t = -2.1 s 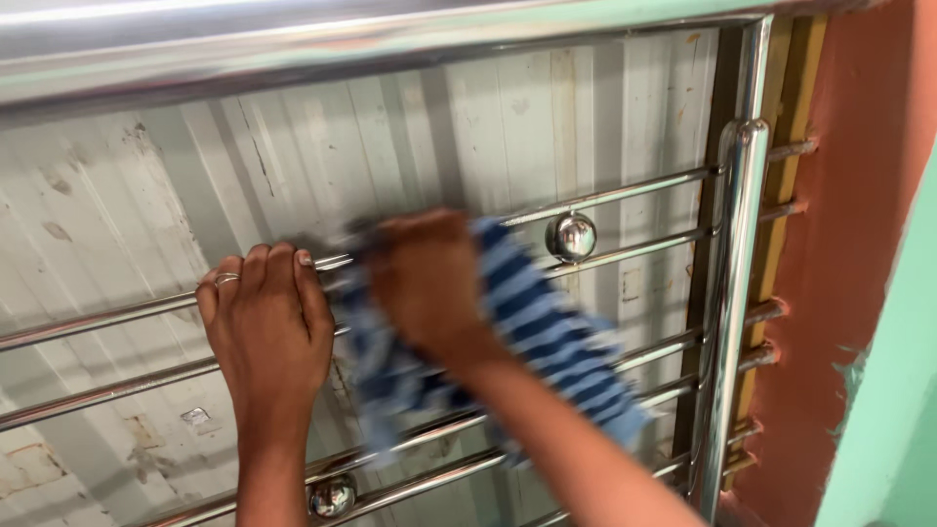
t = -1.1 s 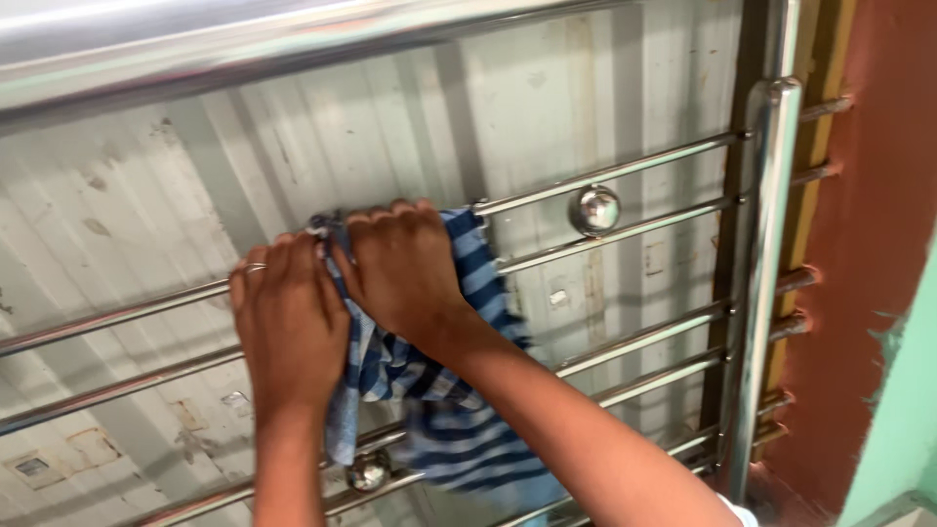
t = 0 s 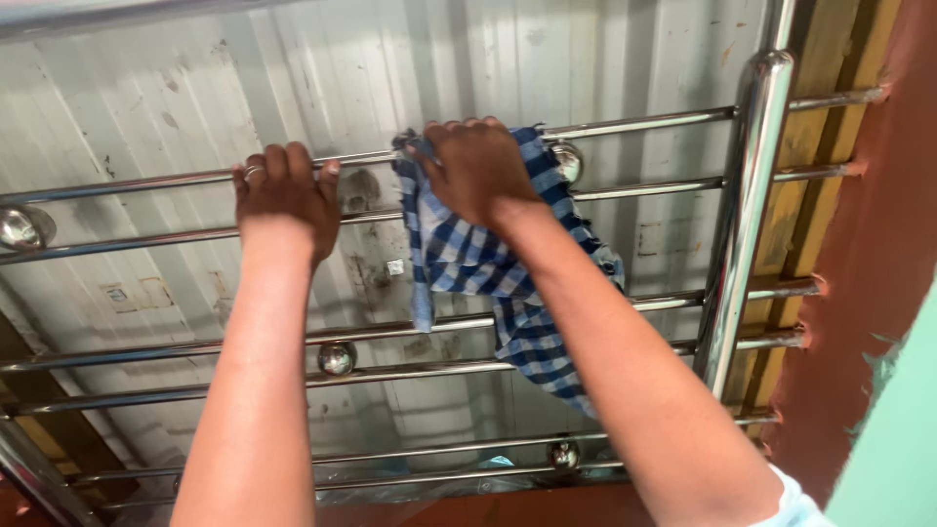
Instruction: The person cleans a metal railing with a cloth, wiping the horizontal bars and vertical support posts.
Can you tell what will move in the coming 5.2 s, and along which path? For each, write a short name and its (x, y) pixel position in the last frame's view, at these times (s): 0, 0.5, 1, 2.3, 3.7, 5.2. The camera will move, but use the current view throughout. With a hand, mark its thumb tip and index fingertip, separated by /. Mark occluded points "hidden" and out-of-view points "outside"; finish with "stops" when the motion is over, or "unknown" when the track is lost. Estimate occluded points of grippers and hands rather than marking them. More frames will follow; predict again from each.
blue checkered cloth: (498, 263) (500, 276) (502, 271) (331, 273) (263, 293) (373, 266)
left hand: (332, 168)/(294, 162) (335, 162)/(334, 169) (344, 168)/(337, 171) (170, 170)/(179, 197) (152, 169)/(164, 196) (169, 167)/(181, 198)
right hand: (414, 151)/(438, 153) (437, 138)/(475, 172) (440, 138)/(467, 160) (330, 173)/(348, 174) (200, 193)/(230, 185) (297, 175)/(315, 199)

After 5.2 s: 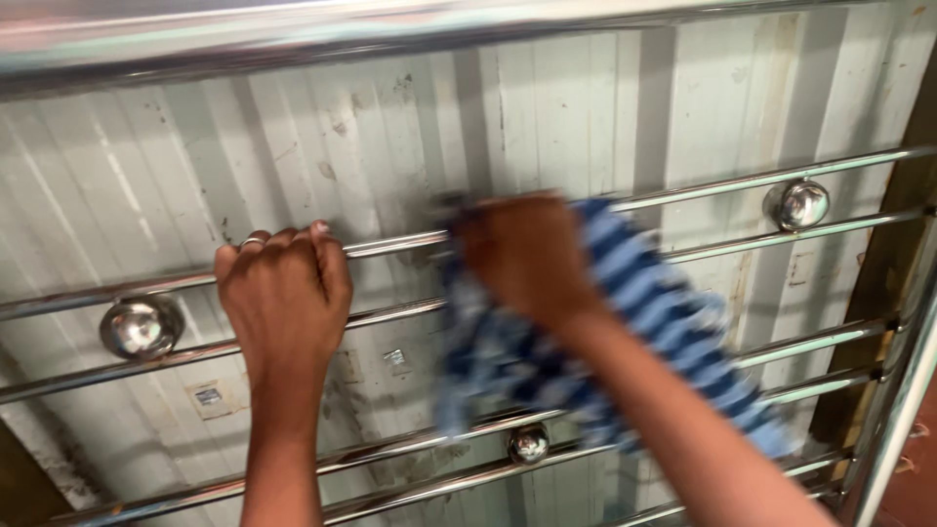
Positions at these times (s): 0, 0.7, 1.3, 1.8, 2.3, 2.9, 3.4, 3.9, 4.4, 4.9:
blue checkered cloth: (586, 329) (607, 350) (433, 384) (426, 383) (247, 436) (309, 396) (236, 437) (291, 411) (350, 448) (294, 459)
left hand: (320, 229)/(320, 267) (315, 227)/(313, 278) (302, 229)/(301, 249) (69, 282)/(87, 285) (43, 282)/(59, 271) (38, 279)/(70, 287) (45, 295)/(69, 288) (33, 280)/(65, 287) (78, 290)/(96, 290) (50, 285)/(71, 283)
right hand: (473, 225)/(486, 252) (540, 223)/(547, 215) (328, 249)/(366, 262) (317, 256)/(357, 259) (79, 296)/(135, 285) (172, 268)/(236, 281) (101, 312)/(144, 288) (150, 276)/(195, 273) (304, 376)/(215, 334) (152, 388)/(195, 362)

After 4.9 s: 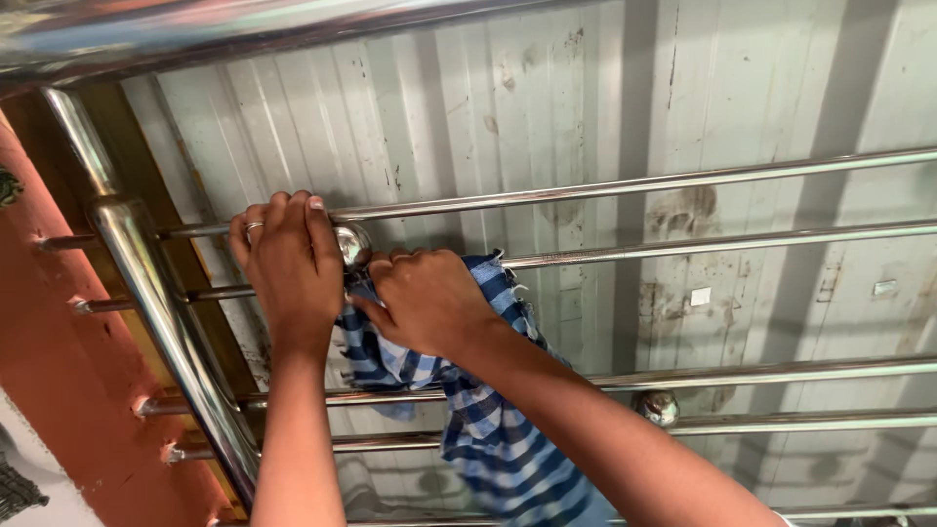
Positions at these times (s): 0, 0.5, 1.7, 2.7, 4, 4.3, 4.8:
blue checkered cloth: (461, 381) (462, 382) (545, 349) (577, 365) (553, 381) (692, 392) (799, 385)
left hand: (312, 205)/(316, 206) (310, 209)/(311, 213) (317, 234)/(324, 236) (483, 252)/(474, 255) (470, 245)/(455, 281) (462, 254)/(449, 281) (682, 264)/(671, 275)
right hand: (364, 299)/(392, 285) (379, 300)/(397, 279) (428, 281)/(423, 285) (491, 283)/(502, 284) (504, 292)/(496, 279) (667, 305)/(647, 258) (736, 292)/(736, 272)

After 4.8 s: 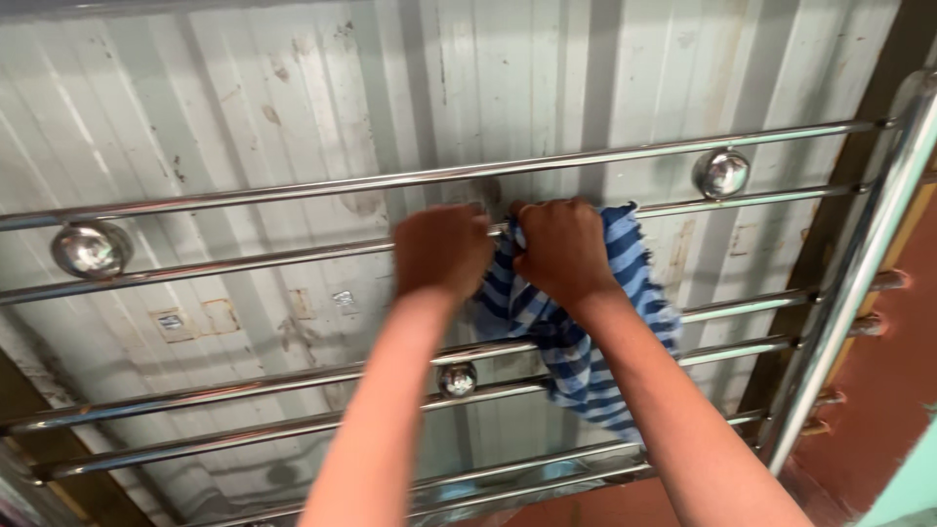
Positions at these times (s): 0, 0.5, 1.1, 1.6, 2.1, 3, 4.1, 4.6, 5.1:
blue checkered cloth: (578, 322) (636, 312) (544, 335) (764, 296) (756, 317) (734, 312) (715, 338) (517, 386) (545, 382)
left hand: (477, 225)/(472, 236) (483, 204)/(476, 232) (471, 205)/(452, 236) (463, 194)/(440, 236) (750, 216)/(697, 207) (693, 214)/(689, 217) (451, 327)/(452, 296) (394, 329)/(389, 342) (401, 331)/(397, 343)
right hand: (527, 246)/(525, 227) (620, 230)/(618, 198) (519, 264)/(506, 212) (736, 258)/(709, 214) (717, 233)/(755, 175) (726, 156)/(788, 130) (666, 306)/(697, 258) (462, 374)/(472, 342) (426, 347)/(453, 335)

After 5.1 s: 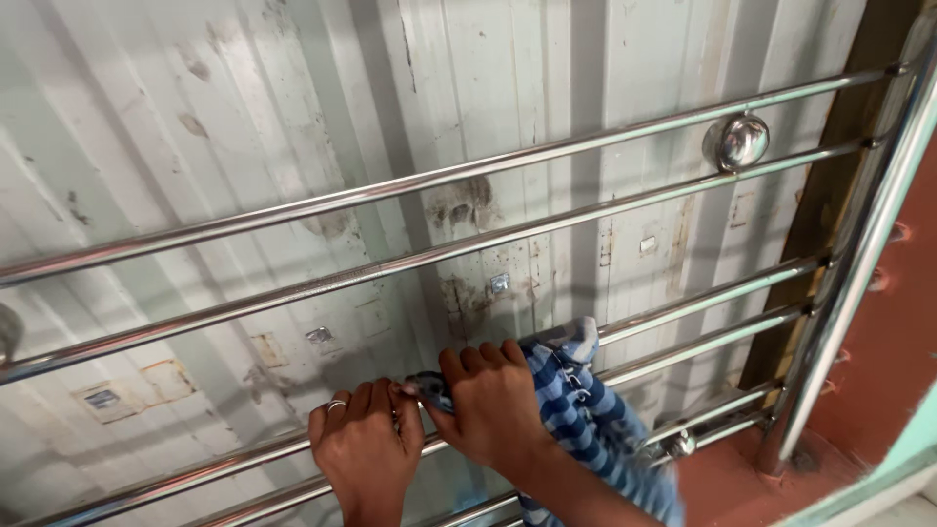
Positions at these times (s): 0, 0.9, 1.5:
blue checkered cloth: (574, 417) (569, 431) (634, 409)
left hand: (394, 386)/(389, 400) (457, 352)/(446, 375) (465, 339)/(462, 365)
right hand: (426, 399)/(456, 378) (471, 391)/(478, 376) (509, 364)/(506, 350)

